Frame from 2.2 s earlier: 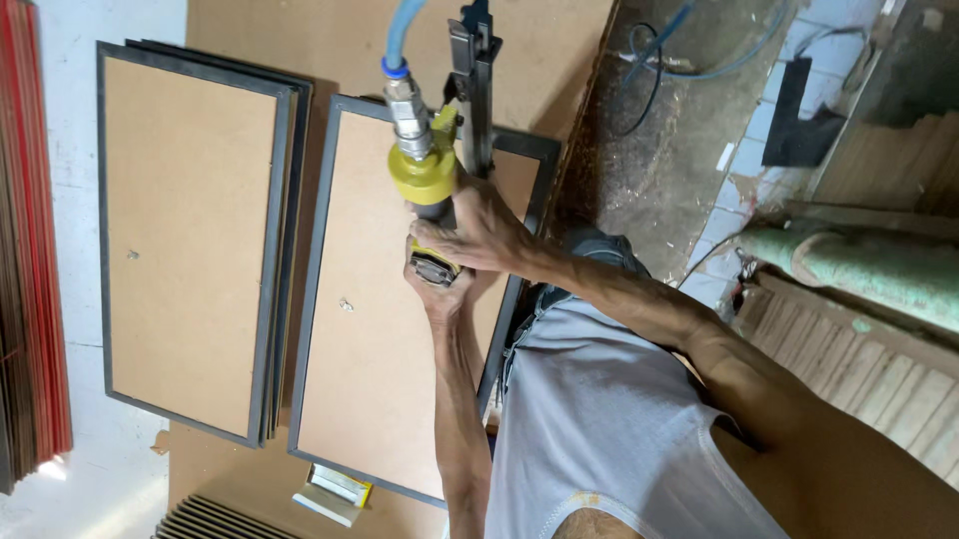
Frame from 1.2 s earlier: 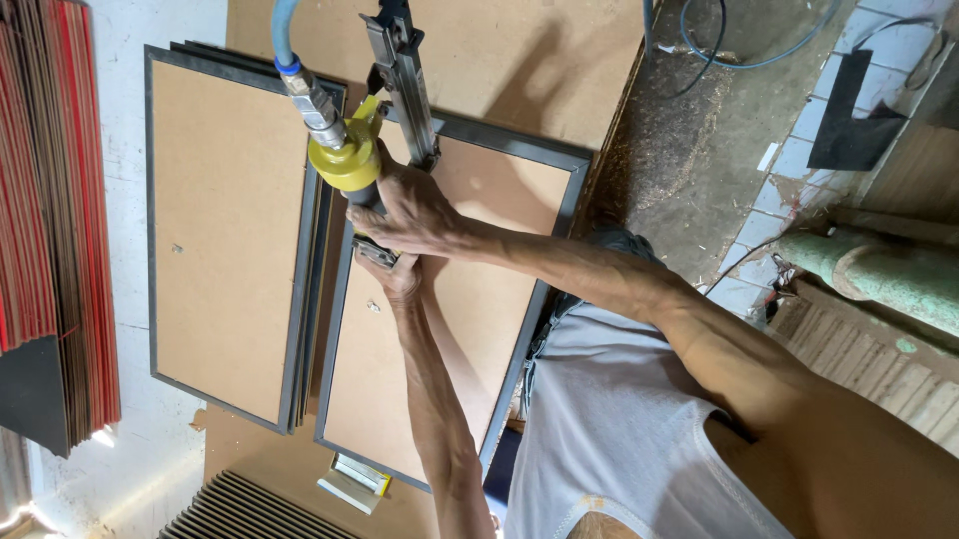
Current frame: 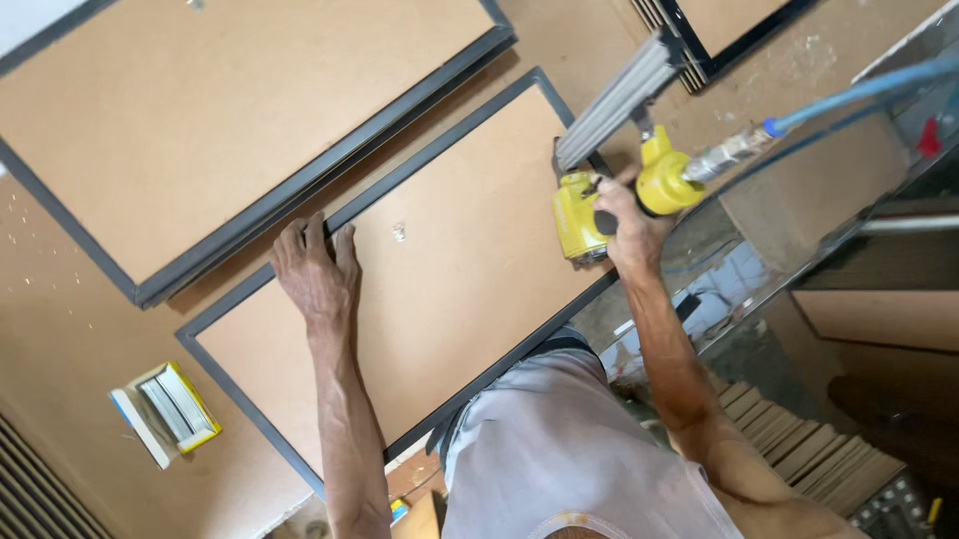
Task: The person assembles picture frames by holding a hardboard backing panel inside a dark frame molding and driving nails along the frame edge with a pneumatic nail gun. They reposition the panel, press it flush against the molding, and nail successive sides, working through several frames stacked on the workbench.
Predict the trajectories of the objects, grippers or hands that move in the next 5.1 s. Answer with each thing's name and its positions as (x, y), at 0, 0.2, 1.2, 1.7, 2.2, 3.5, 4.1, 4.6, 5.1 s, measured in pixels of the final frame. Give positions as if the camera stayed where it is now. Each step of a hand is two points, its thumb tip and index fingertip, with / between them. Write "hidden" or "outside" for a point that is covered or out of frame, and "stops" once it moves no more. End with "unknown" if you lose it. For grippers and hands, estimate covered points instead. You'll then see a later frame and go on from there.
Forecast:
yellow pneumatic nail gun: (614, 187) (632, 159) (572, 138) (497, 168) (494, 176) (378, 229) (238, 248) (223, 258) (302, 339)
left hand: (353, 228)/(321, 216) (378, 216)/(346, 220) (397, 222)/(362, 223) (401, 207)/(369, 203) (404, 201)/(373, 199) (303, 269)/(238, 257) (362, 417)/(320, 410) (357, 410)/(321, 402) (351, 405)/(313, 399)
right hand: (605, 195)/(624, 171) (636, 165)/(648, 148) (580, 150)/(584, 128) (511, 184)/(511, 163) (507, 191)/(505, 170) (401, 249)/(390, 228) (284, 260)/(276, 247) (261, 268)/(258, 259) (340, 359)/(332, 344)

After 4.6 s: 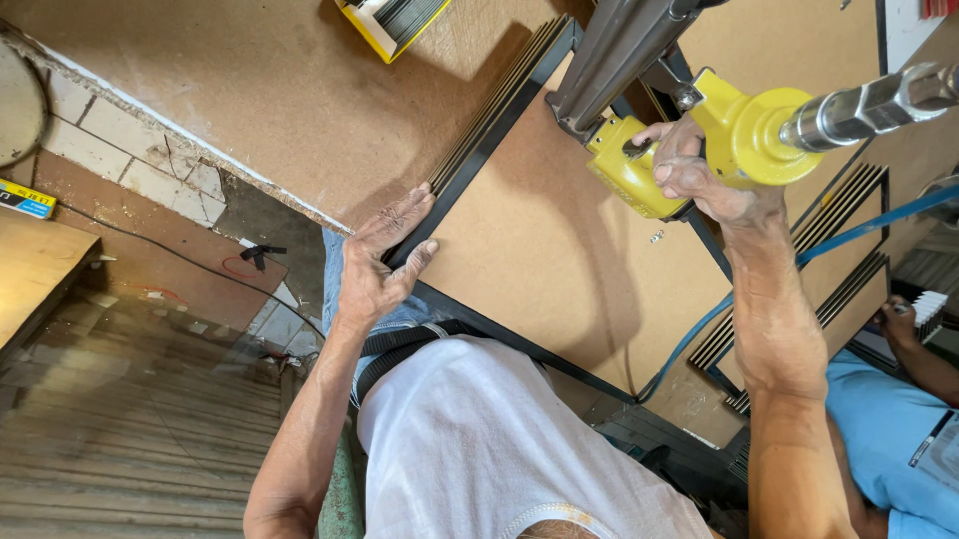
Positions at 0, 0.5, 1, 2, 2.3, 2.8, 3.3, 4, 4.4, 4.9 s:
yellow pneumatic nail gun: (674, 127) (604, 230) (595, 230) (715, 183) (689, 272) (592, 340) (592, 338) (640, 389) (637, 385) (645, 390)
left hand: (438, 248)/(429, 200) (441, 238)/(433, 192) (446, 234)/(437, 187) (455, 324)/(459, 214) (449, 322)/(470, 211) (451, 312)/(481, 213) (456, 309)/(482, 215) (490, 324)/(523, 260) (488, 337)/(527, 257) (498, 314)/(527, 262)
right hand: (666, 170)/(684, 174) (592, 274)/(623, 274) (583, 278)/(605, 281) (730, 216)/(743, 215) (679, 296)/(687, 290) (614, 378)/(618, 360) (619, 385)/(622, 365) (656, 421)/(661, 403) (659, 426)/(662, 406) (669, 432)/(673, 409)

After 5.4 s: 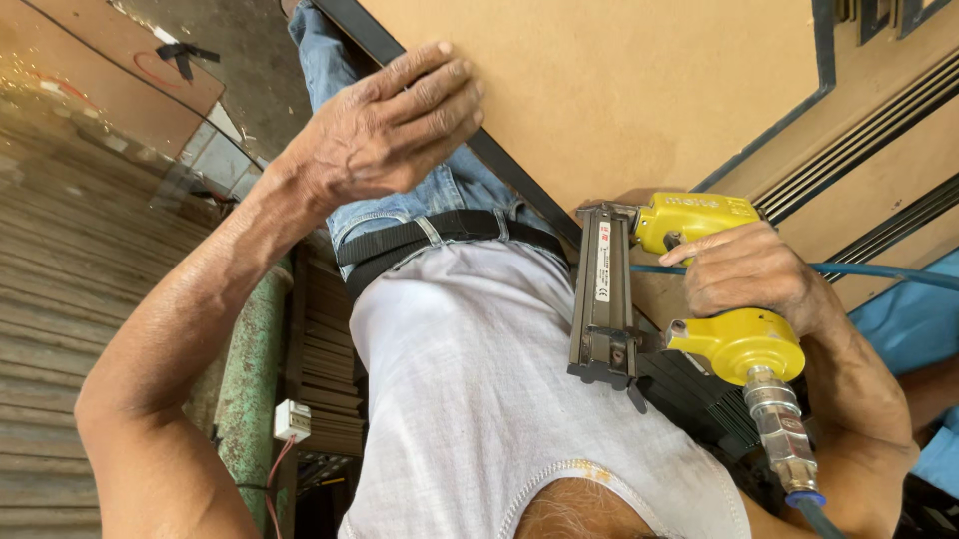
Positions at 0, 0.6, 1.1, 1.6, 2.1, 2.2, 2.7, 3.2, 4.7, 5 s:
yellow pneumatic nail gun: (682, 292) (689, 285) (756, 285) (644, 256) (659, 265) (663, 268) (665, 265) (653, 260) (663, 277) (674, 282)
dark picture frame with hardboard backing: (614, 75) (614, 75) (614, 75) (614, 75) outside (549, 13) outside outside outside outside
left hand: (433, 131)/(475, 106) (435, 119)/(466, 93) (423, 112)/(436, 107) outside outside outside (504, 52)/outside (489, 118)/(513, 110) outside (695, 51)/outside
right hand: (692, 330)/(707, 311) (719, 328)/(721, 307) (723, 307)/(738, 299) (631, 262)/(644, 264) (655, 259)/(672, 260) (661, 262)/(674, 261) (653, 260)/(664, 260) (645, 258)/(660, 264) (660, 274)/(670, 278) (662, 283)/(668, 286)

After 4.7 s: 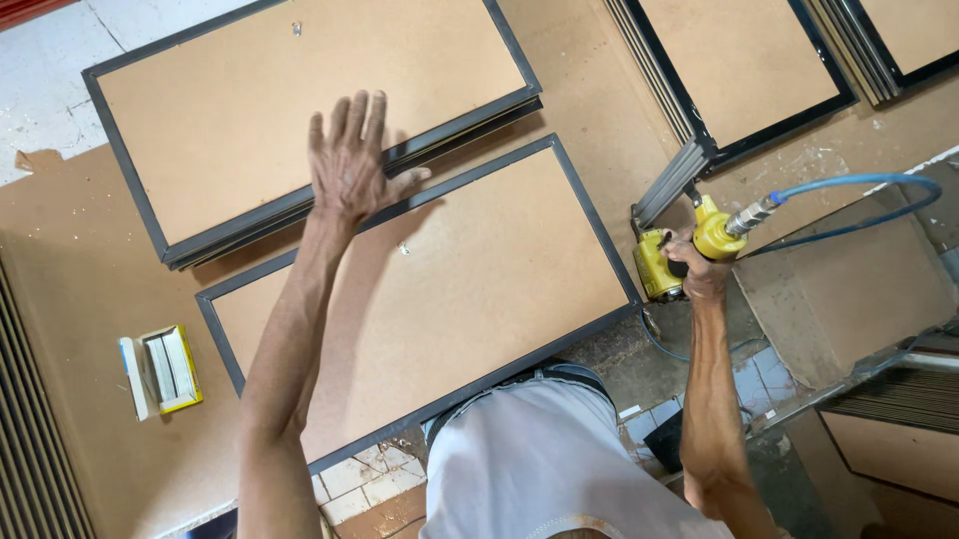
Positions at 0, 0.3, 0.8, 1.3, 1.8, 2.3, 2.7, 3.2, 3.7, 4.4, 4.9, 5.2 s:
yellow pneumatic nail gun: (682, 237) (685, 232) (669, 290) (587, 268) (577, 271) (581, 270) (582, 271) (576, 271) (511, 172) (525, 168) (567, 229) (594, 221)
left hand: (433, 170)/(380, 92) (476, 236)/(452, 188) (539, 357)/(527, 281) (513, 329)/(515, 278) (510, 333)/(503, 287) (507, 330)/(501, 288) (513, 327)/(501, 282) (511, 322)/(495, 280) (480, 248)/(468, 200) (479, 245)/(469, 201) (409, 256)/(382, 227) (374, 247)/(348, 237)
right hand: (677, 239)/(686, 229) (682, 243)/(687, 238) (681, 299)/(684, 303) (544, 278)/(556, 265) (540, 284)/(565, 262) (541, 281)/(558, 266) (546, 279)/(558, 267) (538, 278)/(551, 269) (473, 188)/(510, 161) (478, 183)/(510, 155) (542, 261)/(546, 232) (586, 223)/(605, 214)

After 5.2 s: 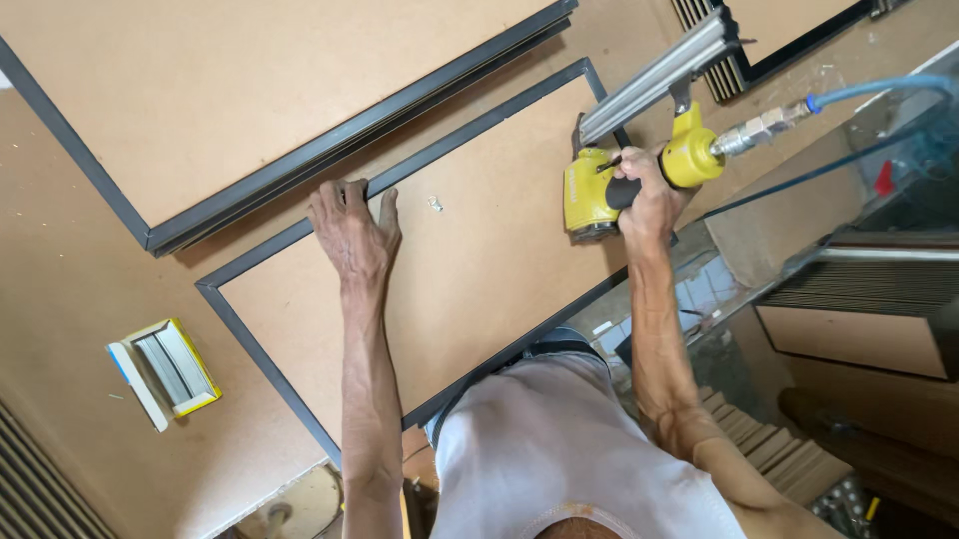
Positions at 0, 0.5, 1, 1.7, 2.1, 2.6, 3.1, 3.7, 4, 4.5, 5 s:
yellow pneumatic nail gun: (637, 157) (637, 114) (617, 118) (510, 167) (462, 212) (379, 221) (385, 225) (263, 238) (258, 265) (318, 335) (364, 341)
left hand: (392, 196)/(363, 186) (409, 196)/(374, 194) (414, 193)/(379, 193) (414, 185)/(381, 175) (349, 218)/(321, 206) (312, 232)/(294, 220) (311, 230)/(296, 215) (358, 405)/(314, 396) (349, 397)/(313, 388) (347, 393)/(310, 385) (369, 398)/(308, 390)
right hand: (629, 159)/(649, 149) (637, 124)/(645, 113) (617, 131)/(626, 111) (517, 185)/(525, 161) (472, 227)/(476, 205) (393, 238)/(390, 212) (405, 248)/(396, 223) (301, 255)/(301, 243) (300, 280)/(294, 269) (357, 353)/(362, 344) (394, 372)/(398, 345)

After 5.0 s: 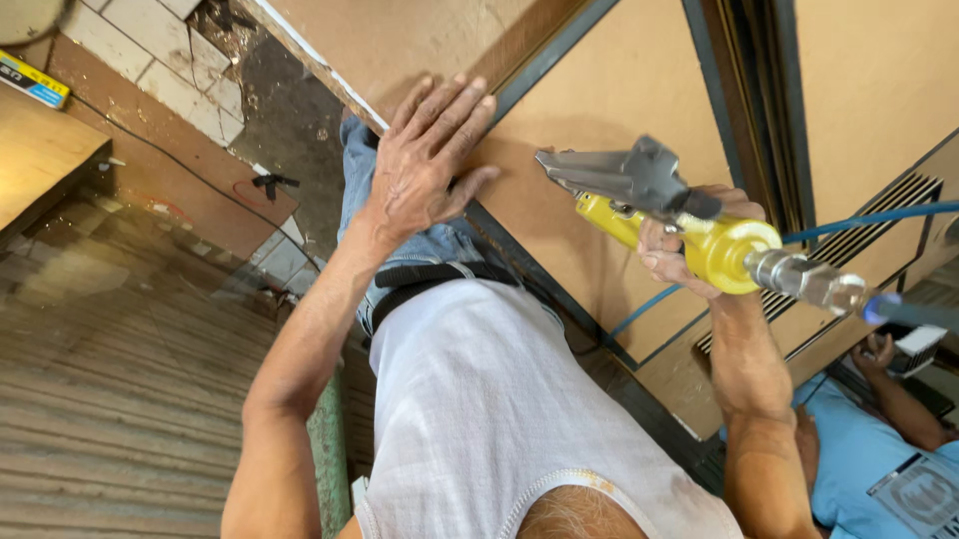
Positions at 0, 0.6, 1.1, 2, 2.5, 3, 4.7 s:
yellow pneumatic nail gun: (667, 213) (607, 303) (635, 328) (659, 362) (688, 403) (694, 394) (672, 373)
left hand: (490, 184)/(496, 105) (466, 256)/(511, 166) (479, 261)/(519, 174) (531, 282)/(568, 237) (549, 307)/(568, 292) (544, 297)/(570, 284) unknown
right hand: (639, 254)/(665, 249) (630, 340)/(632, 323) (659, 369)/(661, 349) (677, 398)/(680, 383) (702, 430)/(706, 418) (710, 424)/(709, 412) (673, 368)/(683, 377)

